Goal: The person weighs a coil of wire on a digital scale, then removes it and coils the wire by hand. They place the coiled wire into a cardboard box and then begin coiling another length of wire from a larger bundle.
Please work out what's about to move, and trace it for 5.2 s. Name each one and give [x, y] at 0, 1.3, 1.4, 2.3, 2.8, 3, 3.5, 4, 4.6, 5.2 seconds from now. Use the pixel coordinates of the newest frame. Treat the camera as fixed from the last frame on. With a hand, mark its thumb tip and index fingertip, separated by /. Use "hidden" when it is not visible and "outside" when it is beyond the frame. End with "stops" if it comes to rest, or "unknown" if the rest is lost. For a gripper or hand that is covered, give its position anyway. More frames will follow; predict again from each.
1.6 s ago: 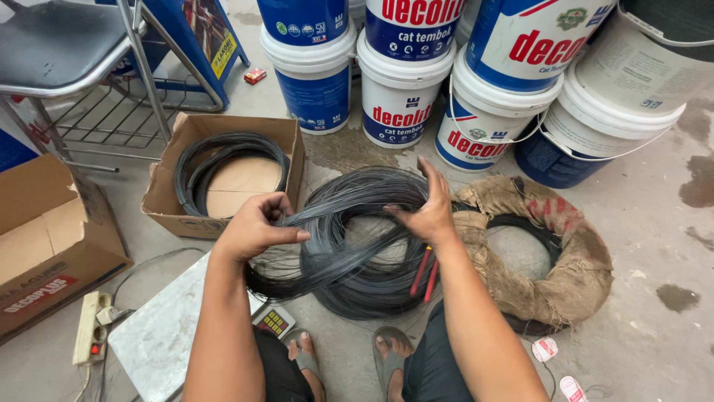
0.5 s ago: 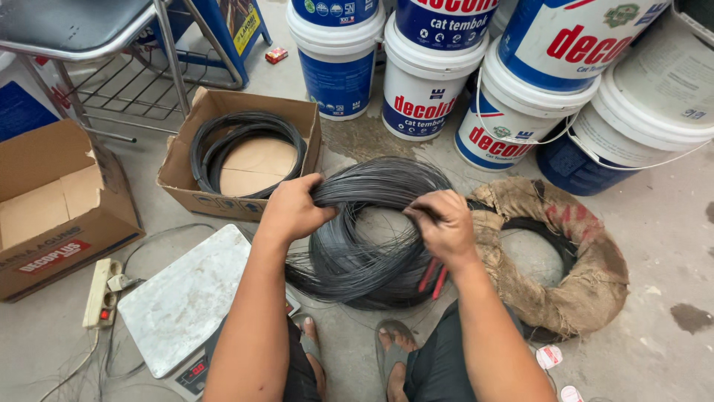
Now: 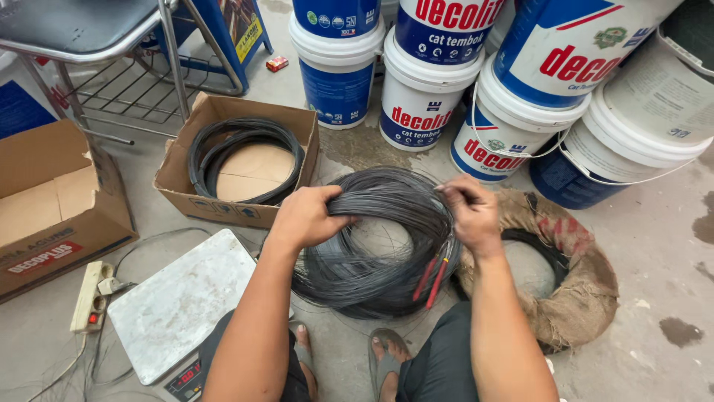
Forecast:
small coil of black wire: [363, 243] [353, 249] [351, 250] [347, 247] [354, 231] [358, 234] [361, 232] [368, 239] [360, 235] [361, 231]
left hand: [353, 219]/[341, 208] [352, 217]/[347, 188] [354, 218]/[349, 177] [338, 222]/[356, 193] [340, 211]/[352, 170] [335, 213]/[342, 182] [354, 214]/[361, 185] [343, 218]/[350, 202] [366, 229]/[369, 190] [373, 216]/[382, 198]
right hand: [440, 186]/[438, 189] [375, 234]/[376, 189] [378, 237]/[382, 179] [394, 244]/[404, 182] [418, 218]/[408, 188] [414, 220]/[405, 190] [423, 224]/[420, 203] [417, 227]/[409, 199] [413, 227]/[409, 196] [397, 215]/[398, 204]

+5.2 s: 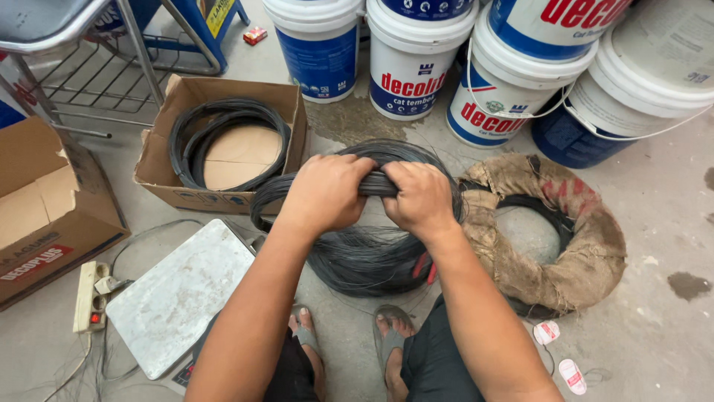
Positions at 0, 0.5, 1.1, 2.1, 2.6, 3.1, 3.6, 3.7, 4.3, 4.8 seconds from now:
small coil of black wire: [348, 212] [339, 204] [333, 202] [335, 215] [339, 217] [338, 214] [338, 223] [337, 215] [339, 217] [333, 220]
left hand: [359, 195]/[368, 175] [322, 186]/[325, 159] [312, 181]/[314, 159] [362, 202]/[338, 183] [370, 202]/[365, 180] [356, 193]/[351, 178] [361, 207]/[352, 173] [366, 208]/[359, 160] [382, 205]/[377, 186] [363, 198]/[363, 179]
right hand: [387, 192]/[387, 179] [315, 235]/[324, 201] [348, 217]/[345, 216] [363, 136]/[365, 130] [363, 158]/[365, 150] [346, 211]/[341, 210] [377, 166]/[375, 158] [373, 173]/[372, 163] [410, 226]/[404, 220] [373, 222]/[376, 222]

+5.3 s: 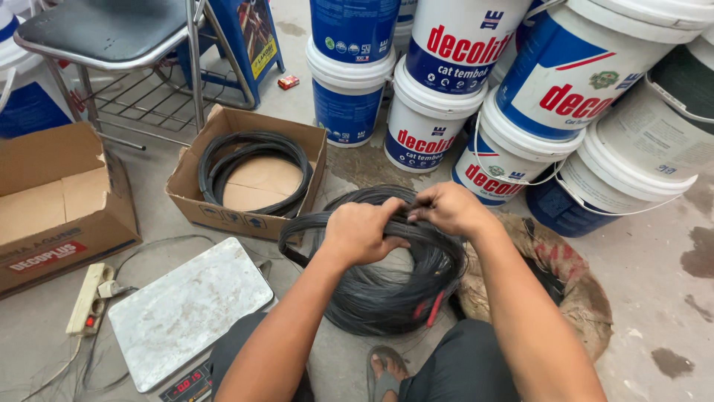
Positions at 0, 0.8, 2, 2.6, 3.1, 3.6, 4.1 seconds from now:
small coil of black wire: [368, 248] [363, 245] [373, 244] [364, 246] [363, 238] [377, 235] [366, 235]
left hand: [403, 246]/[399, 208] [389, 232]/[376, 224] [403, 236]/[400, 216] [397, 222]/[386, 222] [367, 235]/[356, 208] [344, 239]/[341, 219] [358, 217]/[353, 210]
right hand: [411, 215]/[413, 217] [388, 227]/[388, 213] [401, 226]/[405, 217] [391, 229]/[388, 223] [408, 229]/[440, 188] [408, 220]/[414, 208] [411, 246]/[419, 182]

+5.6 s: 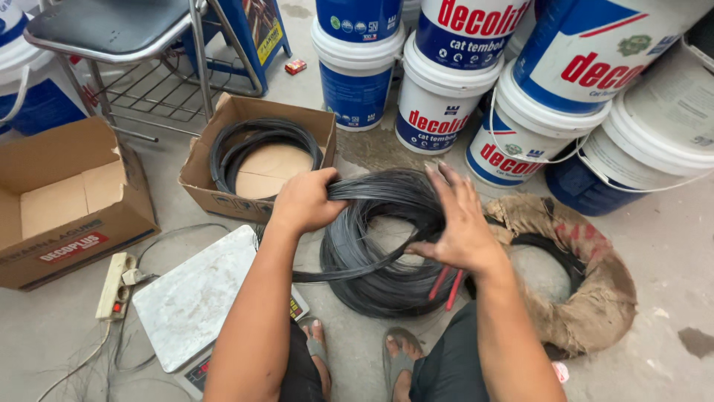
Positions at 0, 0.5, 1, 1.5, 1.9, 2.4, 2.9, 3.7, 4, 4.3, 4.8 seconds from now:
small coil of black wire: [351, 231] [360, 239] [366, 231] [367, 230] [366, 232] [371, 234] [369, 233] [368, 240] [374, 241] [369, 243] [363, 245]
left hand: [344, 203]/[337, 190] [355, 211]/[344, 199] [366, 216]/[362, 199] [373, 217]/[363, 170] [368, 209]/[371, 178] [376, 207]/[396, 157] [372, 197]/[388, 145] [362, 199]/[356, 185] [375, 205]/[368, 187] [379, 206]/[367, 190] [387, 203]/[368, 190]
right hand: [408, 254]/[429, 170] [397, 222]/[413, 179] [435, 211]/[440, 179] [408, 177]/[402, 177] [391, 185]/[386, 178] [420, 202]/[422, 190] [437, 221]/[446, 203] [477, 204]/[476, 197] [420, 223]/[417, 205] [397, 232]/[399, 219] [408, 261]/[406, 232]

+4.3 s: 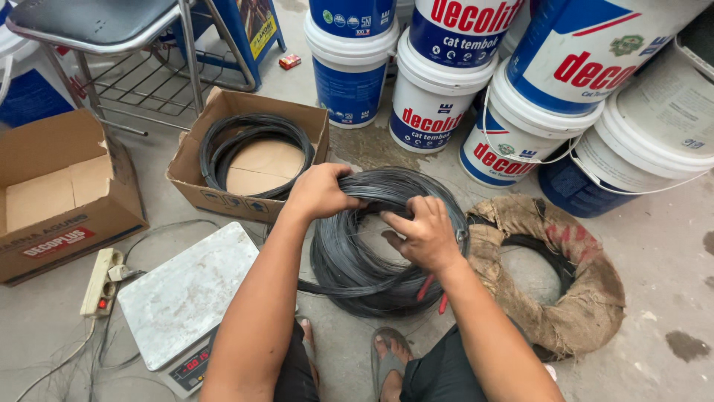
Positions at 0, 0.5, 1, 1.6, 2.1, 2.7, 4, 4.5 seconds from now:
small coil of black wire: [355, 240] [349, 242] [353, 240] [377, 247] [389, 240] [391, 257] stops
left hand: [365, 203]/[354, 187] [372, 200]/[355, 187] [379, 212]/[369, 194] [408, 226]/[399, 209] [379, 227]/[370, 214] [392, 232]/[394, 217] [433, 222]/[424, 205] [431, 224]/[434, 179]
right hand: [384, 230]/[385, 217] [395, 259]/[393, 230] [411, 189]/[424, 210] [408, 151]/[425, 181] [369, 155]/[379, 180] [421, 120]/[426, 145] [450, 236]/[448, 216] [424, 220]/[421, 216]

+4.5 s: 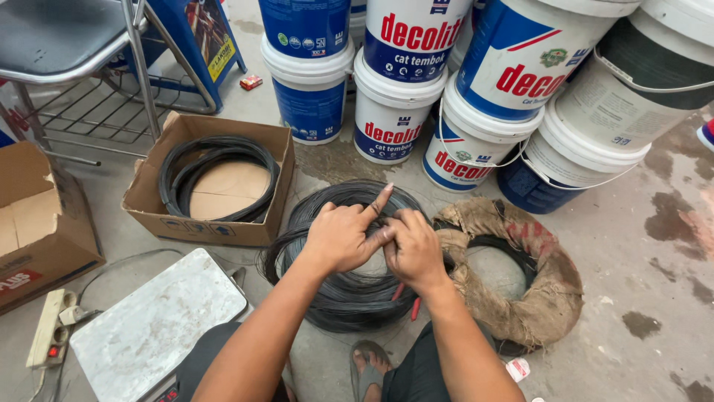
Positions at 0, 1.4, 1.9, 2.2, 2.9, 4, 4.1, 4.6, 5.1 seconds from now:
small coil of black wire: [357, 262] [335, 265] [337, 267] [338, 279] [329, 255] [348, 248] stops
left hand: [390, 233]/[391, 189] [350, 224]/[370, 200] [343, 230]/[348, 228] [344, 242]/[349, 239] [331, 212]/[338, 197] [382, 237]/[363, 215] [384, 239]/[381, 207] [381, 232]/[373, 215] [365, 224]/[361, 212]
right hand: [386, 229]/[383, 226] [385, 211]/[380, 211] [372, 236]/[361, 213] [333, 270]/[349, 255] [369, 242]/[365, 239] [373, 210]/[371, 208] [378, 211]/[377, 206] [397, 183]/[396, 178] [355, 242]/[367, 236]

